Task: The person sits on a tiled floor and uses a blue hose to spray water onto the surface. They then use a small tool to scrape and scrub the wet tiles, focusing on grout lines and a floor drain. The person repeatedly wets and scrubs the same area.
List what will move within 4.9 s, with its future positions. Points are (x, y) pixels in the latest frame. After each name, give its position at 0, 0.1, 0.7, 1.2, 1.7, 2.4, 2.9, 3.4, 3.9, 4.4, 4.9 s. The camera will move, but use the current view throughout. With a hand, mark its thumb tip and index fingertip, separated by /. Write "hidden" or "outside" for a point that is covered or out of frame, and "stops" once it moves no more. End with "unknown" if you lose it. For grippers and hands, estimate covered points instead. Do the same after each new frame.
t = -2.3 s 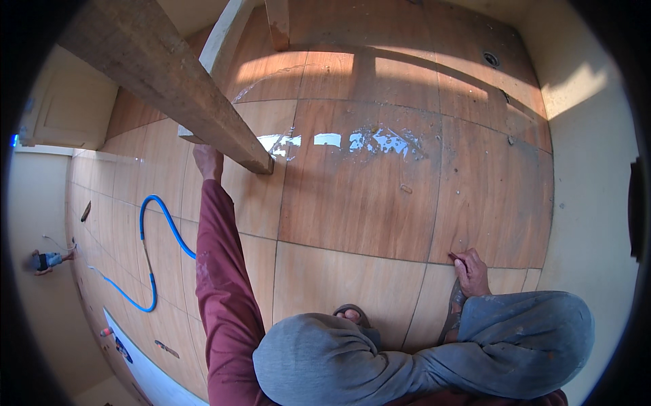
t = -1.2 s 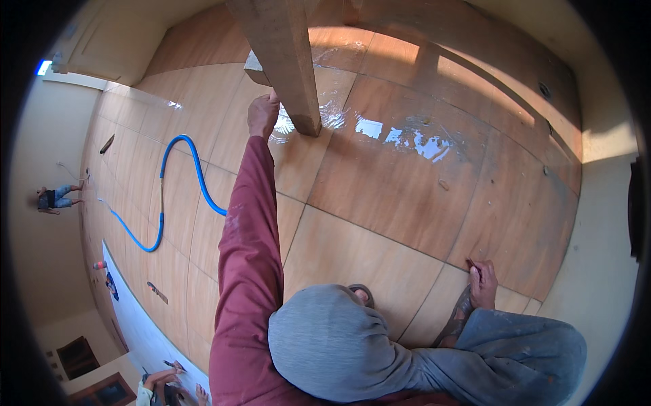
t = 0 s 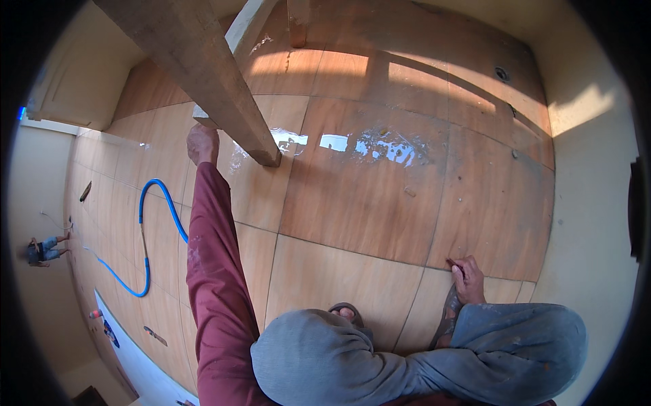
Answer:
blue water hose: (165, 189) (162, 190) (161, 188) (141, 188) (145, 191) (169, 197) (179, 215) (189, 219) (194, 220) (195, 217) (204, 221)
left hand: (208, 122)/(205, 128) (208, 119)/(204, 123) (209, 112)/(200, 110) (183, 98)/(173, 98) (183, 90)/(177, 90) (240, 169)/(239, 185) (286, 203)/(287, 213) (318, 200)/(315, 212) (306, 187)/(307, 199) (313, 166)/(310, 179) (335, 184)/(332, 195)

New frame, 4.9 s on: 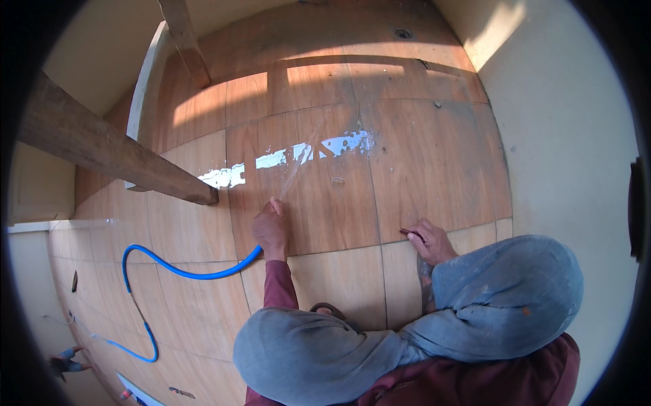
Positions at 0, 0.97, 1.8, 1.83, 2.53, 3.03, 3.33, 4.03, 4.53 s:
blue water hose: (175, 270) (180, 270) (168, 281) (169, 281) (174, 287) (174, 288) (178, 285) (211, 277) (261, 288)
small dark red scraper: (408, 232) (408, 232) (407, 231) (408, 231) (409, 231) (408, 231) (407, 231) (385, 266) (394, 276)
left hand: (273, 200)/(276, 210) (274, 240)/(280, 249) (221, 270)/(233, 279) (221, 269)/(233, 278) (235, 273)/(247, 282) (234, 278)/(246, 287) (279, 259)/(285, 272) (341, 231)/(340, 246) (386, 238)/(378, 225)
right hand: (411, 236)/(410, 232) (412, 235)/(412, 230) (413, 234)/(412, 230) (413, 234)/(412, 230) (413, 232)/(412, 229) (413, 233)/(411, 229) (412, 233)/(412, 229) (392, 263)/(391, 257) (402, 230)/(392, 239)

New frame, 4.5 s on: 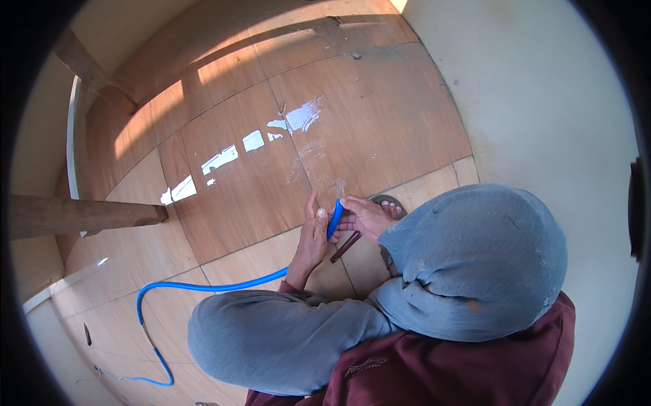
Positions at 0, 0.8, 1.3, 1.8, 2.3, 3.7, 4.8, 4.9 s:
blue water hose: (219, 288) (270, 295) (268, 293) (251, 296) (261, 292) (289, 284) (226, 292) (217, 294)
left hand: (327, 210)/(321, 197) (137, 238)/(139, 244) (213, 242)/(202, 238) (216, 241)/(204, 237) (220, 234)/(209, 232) (229, 224)/(217, 222) (282, 242)/(277, 249) (247, 230)/(245, 231)
right hand: (344, 197)/(337, 208) (452, 188)/(448, 194) (452, 190)/(448, 193) (441, 212)/(438, 219) (429, 199)/(426, 207) (402, 159)/(397, 165) (329, 190)/(334, 203) (326, 173)/(325, 185)

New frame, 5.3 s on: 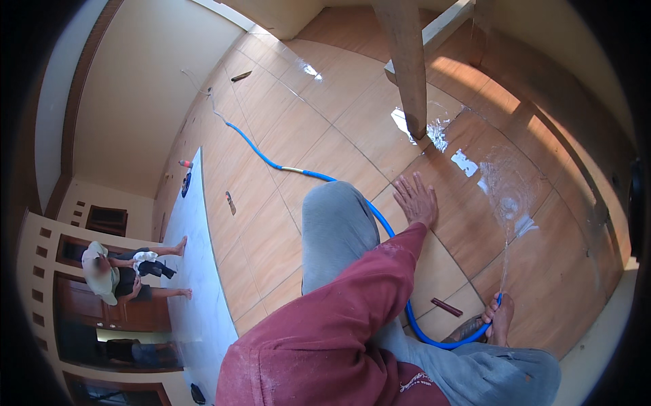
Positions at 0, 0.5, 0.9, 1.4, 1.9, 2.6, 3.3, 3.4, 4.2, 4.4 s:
blue water hose: (376, 213) (399, 218) (419, 237) (429, 245) (464, 271) (461, 272) (446, 246) (450, 245) (472, 245) (471, 240)
small dark red scraper: (447, 307) (447, 307) (469, 310) (496, 314) (524, 317) (518, 337) (562, 349) (570, 347) hidden hidden
left hand: (431, 189)/(411, 175) (521, 252)/(518, 245) (448, 307)/(454, 292) (459, 293)/(465, 288) (525, 303)/(523, 301) (519, 317)/(520, 319) (519, 292)/(537, 279) (520, 292)/(536, 278) stops
right hand: (506, 291)/(497, 296) (527, 306)/(520, 305) (533, 325)/(528, 321) (529, 337)/(525, 333) (534, 322)/(544, 318) (513, 342)/(522, 334) (549, 354)/(562, 347) (556, 352)/(568, 344) (574, 353)/(575, 352) (571, 357)/(572, 356)

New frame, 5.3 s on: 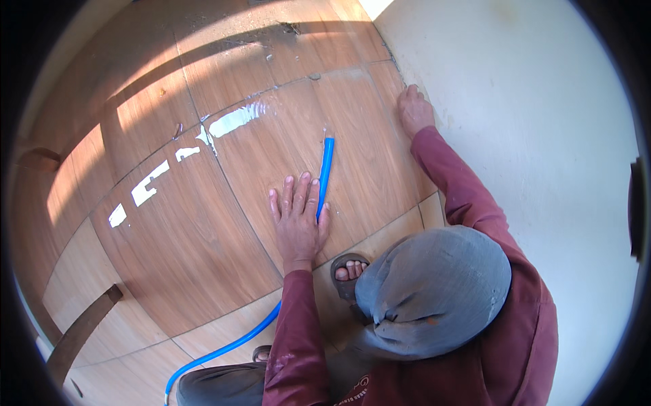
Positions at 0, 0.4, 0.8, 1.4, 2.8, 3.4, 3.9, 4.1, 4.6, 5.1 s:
blue water hose: (242, 340) (247, 341) (258, 329) (255, 334) (323, 370) (310, 368) (298, 359) (299, 359) (300, 358) (289, 354)
small dark red scraper: hidden hidden (373, 32) hidden (340, 214) (349, 196) stops
left hand: (324, 206)/(315, 181) (318, 205)/(308, 181) (321, 212)/(310, 188) (316, 208)/(304, 184) (363, 242)/(366, 229) (358, 235)/(368, 227) stops
right hand: (409, 102)/(410, 100) (413, 137)/(413, 126) (377, 52)/(377, 49) (402, 113)/(401, 108) (423, 185)/(421, 187) (420, 189)/(408, 194) (419, 202)/(413, 208) (418, 199)/(412, 205) (415, 188)/(408, 197) (395, 191)/(392, 201)

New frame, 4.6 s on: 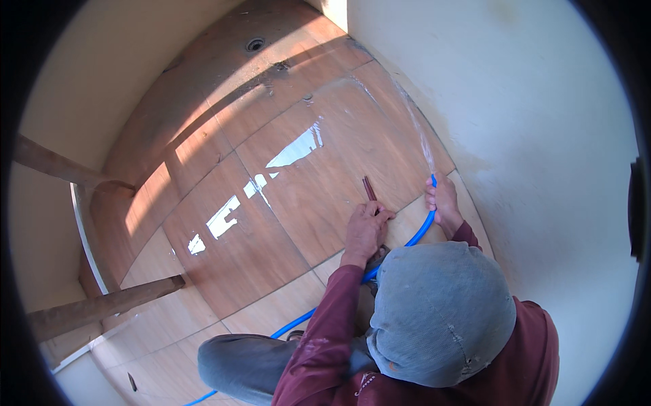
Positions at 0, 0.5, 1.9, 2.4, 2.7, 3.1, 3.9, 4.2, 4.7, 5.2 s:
left hand: (384, 223)/(392, 218) (384, 222)/(391, 216) (384, 220)/(390, 214) (385, 220)/(391, 214) (385, 220)/(391, 214) (385, 222)/(388, 212) (380, 216)/(378, 208) (379, 214)/(377, 208) (379, 215)/(376, 210) (384, 213)/(381, 208)
right hand: (435, 172)/(430, 182) (416, 179)/(415, 189) (403, 171)/(401, 183) (397, 169)/(395, 181) (391, 166)/(388, 178) (376, 165)/(372, 177) (352, 177)/(351, 189) (348, 176)/(346, 188) (345, 176)/(341, 187) (367, 156)/(361, 168)

